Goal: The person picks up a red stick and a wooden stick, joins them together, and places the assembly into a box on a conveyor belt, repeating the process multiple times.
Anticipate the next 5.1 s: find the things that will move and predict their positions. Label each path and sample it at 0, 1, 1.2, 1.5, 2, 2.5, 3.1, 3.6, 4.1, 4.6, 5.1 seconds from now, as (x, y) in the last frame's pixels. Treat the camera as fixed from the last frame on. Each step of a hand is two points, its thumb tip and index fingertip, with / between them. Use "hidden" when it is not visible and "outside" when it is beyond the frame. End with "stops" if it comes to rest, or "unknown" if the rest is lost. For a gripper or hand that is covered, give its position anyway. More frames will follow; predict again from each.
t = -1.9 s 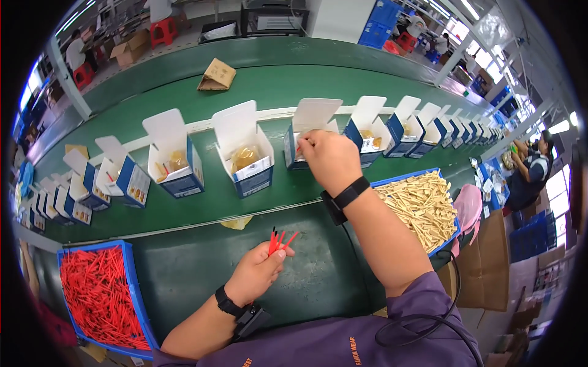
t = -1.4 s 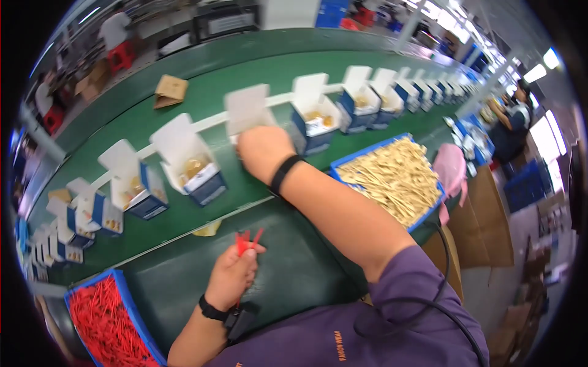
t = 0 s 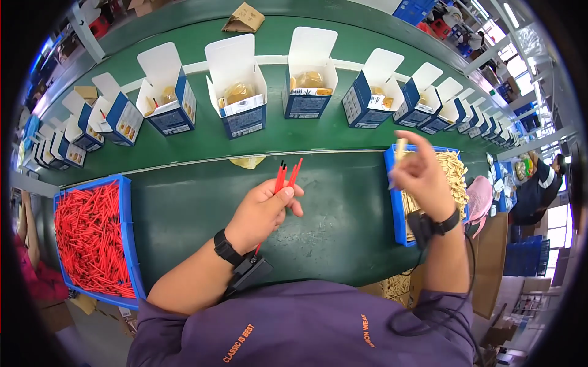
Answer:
bunch of red brush sticks: (284, 180) (284, 176) (283, 173) (303, 184) (312, 186) (307, 170) (318, 164) (320, 169) (306, 178) (309, 187) (313, 174)
wooden paddle stick: (400, 154) (321, 164) (312, 172) (322, 170) (335, 175) hidden hidden hidden hidden hidden hidden
red brush stick: (296, 172) (299, 172) (296, 172) (310, 186) (324, 176) (370, 94) hidden hidden hidden hidden hidden
wooden paddle stick: hidden hidden hidden hidden hidden hidden hidden hidden hidden (314, 202) (386, 134)
red brush stick: hidden hidden hidden hidden hidden hidden hidden hidden hidden (300, 185) (363, 129)
left hand: (291, 189)/(300, 192) (293, 172)/(305, 171) (293, 175)/(304, 174) (310, 186)/(314, 186) (321, 189)/(323, 194) (316, 171)/(324, 179) (325, 163)/(332, 172) (328, 173)/(330, 170) (318, 183)/(326, 181) (316, 192)/(321, 195) (324, 179)/(329, 186)
right hand: (395, 169)/(395, 145) (309, 175)/(312, 177) (307, 179)/(310, 181) (318, 181)/(315, 182) (330, 175)/(324, 178) (379, 80)/(379, 80) (370, 103)/(372, 107) (440, 157)/(442, 155) (438, 163)/(440, 160) (325, 185)/(325, 186) (403, 127)/(400, 128)

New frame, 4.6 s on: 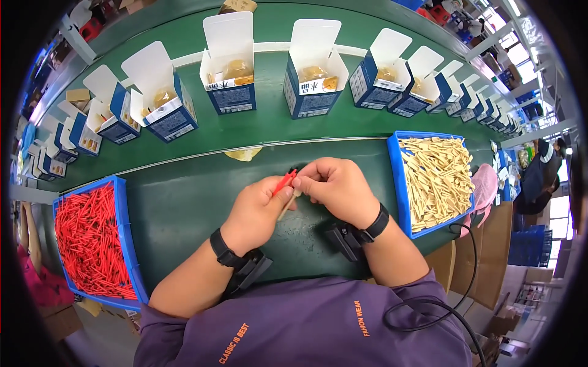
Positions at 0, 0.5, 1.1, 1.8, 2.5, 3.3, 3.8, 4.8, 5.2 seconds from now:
bunch of red brush sticks: (283, 184) (286, 171) (299, 158) (313, 163) (291, 162) (254, 189) (238, 173) (275, 182) (271, 172)
wooden paddle stick: (288, 202) (368, 120) (391, 80) hidden hidden hidden hidden hidden hidden
red brush stick: (290, 179) (358, 116) (353, 89) (330, 80) (306, 71) stops
wooden paddle stick: hidden hidden hidden hidden hidden (269, 204) (276, 180) (285, 196) (293, 184)
red brush stick: hidden hidden hidden hidden hidden (250, 194) (261, 176) (285, 176) (294, 176)
left hand: (291, 191)/(298, 192) (298, 176)/(306, 182) (312, 163)/(320, 169) (322, 170)/(327, 179) (299, 166)/(309, 166) (255, 196)/(268, 196) (248, 180)/(264, 175) (277, 190)/(281, 195) (279, 180)/(286, 182)
right hand: (299, 182)/(301, 183) (388, 111)/(386, 112) (399, 76)/(399, 80) (389, 73)/(386, 75) (433, 142)/(433, 137) (275, 179)/(277, 180) (298, 160)/(296, 166) (296, 176)/(294, 171) (306, 169)/(303, 167)

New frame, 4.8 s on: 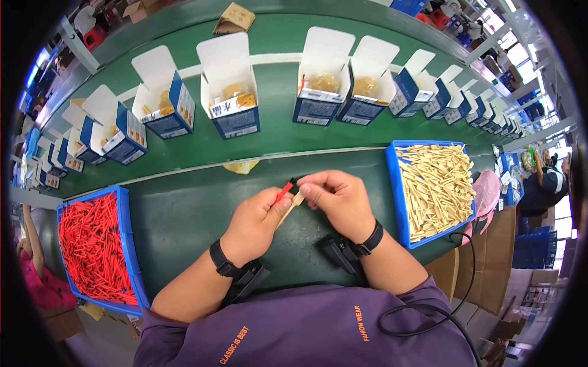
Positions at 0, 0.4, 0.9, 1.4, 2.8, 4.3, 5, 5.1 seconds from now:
bunch of red brush sticks: (283, 193) (280, 183) (279, 175) (276, 172) (310, 168) hidden hidden hidden
wooden paddle stick: (292, 206) (300, 195) (335, 163) hidden hidden hidden hidden hidden
red brush stick: (294, 188) (299, 189) (338, 156) hidden (307, 91) stops
wooden paddle stick: hidden hidden hidden hidden (365, 155) (399, 82) hidden hidden
red brush stick: hidden hidden hidden hidden (313, 167) (397, 92) hidden hidden
left hand: (285, 201)/(289, 205) (287, 191)/(294, 193) (289, 182)/(300, 187) (286, 179)/(298, 184) (310, 176)/(319, 181) (312, 182)/(324, 187) (317, 180)/(328, 183) (315, 179)/(325, 182)
right hand: (303, 187)/(301, 183) (312, 181)/(309, 178) (357, 150)/(355, 151) (353, 96)/(358, 99) (376, 163)/(379, 161) (404, 81)/(404, 83) (396, 80)/(396, 85) (396, 81)/(395, 86)

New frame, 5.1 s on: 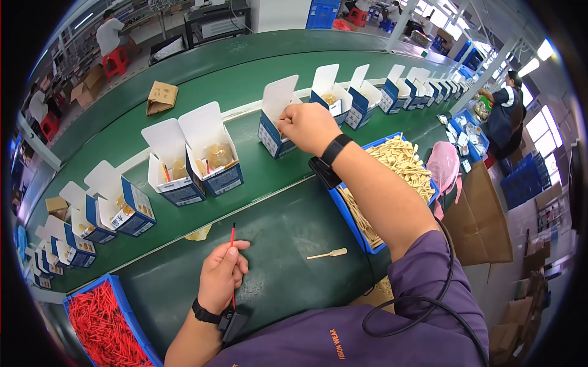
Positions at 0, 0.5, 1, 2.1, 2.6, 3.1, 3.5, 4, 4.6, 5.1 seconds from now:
wooden paddle stick: (328, 254) (328, 254) (315, 262) (331, 130) hidden hidden hidden hidden hidden hidden
red brush stick: (232, 239) (236, 240) (236, 243) (333, 125) (316, 122) hidden hidden hidden hidden hidden
wooden paddle stick: hidden hidden hidden hidden hidden hidden hidden (276, 246) (264, 227) (269, 246)
red brush stick: hidden hidden hidden (236, 303) (241, 297) (247, 293) (256, 289) (255, 280) (256, 230) (267, 244)
left hand: (233, 248)/(246, 246) (235, 250)/(248, 248) (236, 254)/(249, 252) (250, 251)/(263, 252) (246, 245)/(258, 248) (245, 242)/(256, 243) (232, 239)/(244, 237) (218, 244)/(225, 237) (252, 246)/(253, 231) (260, 256)/(269, 256)
right hand: (283, 123)/(286, 127) (273, 135)/(278, 136) (326, 259)/(329, 256) (342, 121)/(341, 123) (315, 113)/(317, 114) (310, 113)/(312, 113) (359, 176)/(362, 173) (285, 264)/(283, 255) (260, 234)/(261, 237) (270, 234)/(265, 235)

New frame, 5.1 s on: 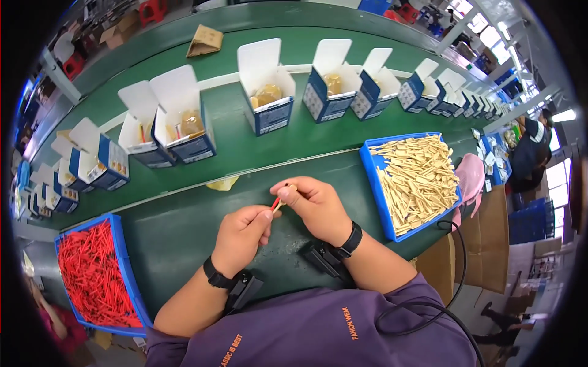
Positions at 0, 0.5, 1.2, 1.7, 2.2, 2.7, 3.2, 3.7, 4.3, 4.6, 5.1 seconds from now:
wooden paddle stick: (279, 204) (384, 80) hidden hidden hidden hidden hidden hidden hidden hidden hidden
red brush stick: (277, 202) (384, 82) hidden hidden hidden hidden hidden hidden hidden hidden hidden
bunch of red brush sticks: hidden hidden hidden hidden hidden hidden hidden hidden (113, 252) (180, 224) (187, 205)
wooden paddle stick: hidden hidden hidden hidden hidden hidden hidden hidden hidden (377, 220) (194, 214)
left hand: (266, 213)/(276, 216) (280, 204)/(287, 202) (286, 200)/(291, 195) (291, 205)/(295, 200) (280, 271)/(287, 264) (69, 331)/(58, 312) (88, 331)/(74, 313) (62, 279)/(61, 274) (123, 261)/(140, 258) (186, 234)/(204, 229) (190, 213)/(202, 205)
right hand: (283, 191)/(277, 191) (391, 76)/(392, 77) (378, 80)/(372, 81) (373, 90)/(368, 90) (421, 265)/(429, 250) (330, 258)/(335, 245) (254, 293)/(243, 278) (394, 215)/(398, 200) (401, 206)/(404, 205) (374, 207)/(372, 202) (202, 251)/(190, 249)

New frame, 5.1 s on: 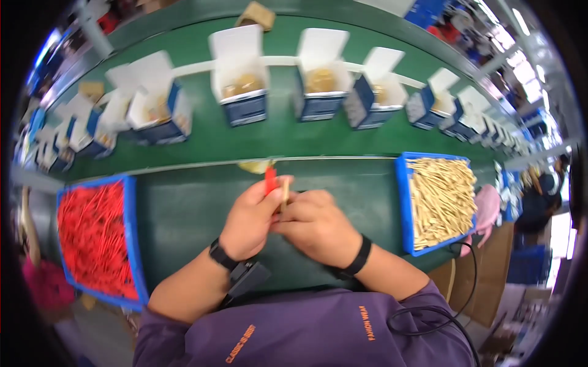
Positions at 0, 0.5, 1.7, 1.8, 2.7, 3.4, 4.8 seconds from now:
bunch of red brush sticks: (271, 182) (313, 191) (327, 192) (323, 194) (305, 185) (301, 182) (286, 195)
wooden paddle stick: (285, 192) (331, 192) (344, 195) (338, 195) hidden hidden hidden
red brush stick: hidden hidden (336, 191) (331, 191) (426, 93) hidden hidden
left hand: (276, 191)/(288, 184) (321, 193)/(324, 178) (333, 198)/(338, 196) (329, 198)/(335, 200) (313, 195)/(323, 191) (309, 191)/(319, 188) (282, 205)/(293, 209)
right hand: (285, 233)/(276, 229) (335, 199)/(333, 194) (349, 184)/(343, 184) (344, 186)/(338, 184) (431, 86)/(430, 90) (415, 83)/(415, 83) (317, 199)/(315, 195)

